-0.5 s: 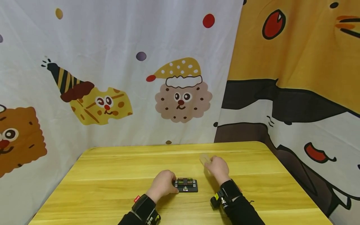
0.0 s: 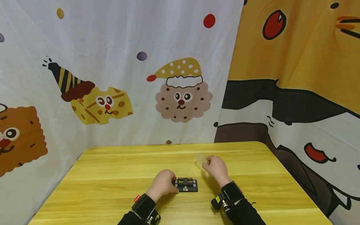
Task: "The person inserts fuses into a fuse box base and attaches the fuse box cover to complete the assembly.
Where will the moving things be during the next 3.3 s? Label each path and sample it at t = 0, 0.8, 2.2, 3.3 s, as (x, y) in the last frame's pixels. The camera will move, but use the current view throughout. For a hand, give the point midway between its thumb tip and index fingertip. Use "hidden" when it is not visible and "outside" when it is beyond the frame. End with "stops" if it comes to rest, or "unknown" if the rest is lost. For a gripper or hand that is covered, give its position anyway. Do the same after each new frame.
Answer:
clear plastic fuse box cover: (201, 160) (186, 170) (185, 180) (185, 181)
right hand: (207, 163) (192, 171) (190, 180) (190, 181)

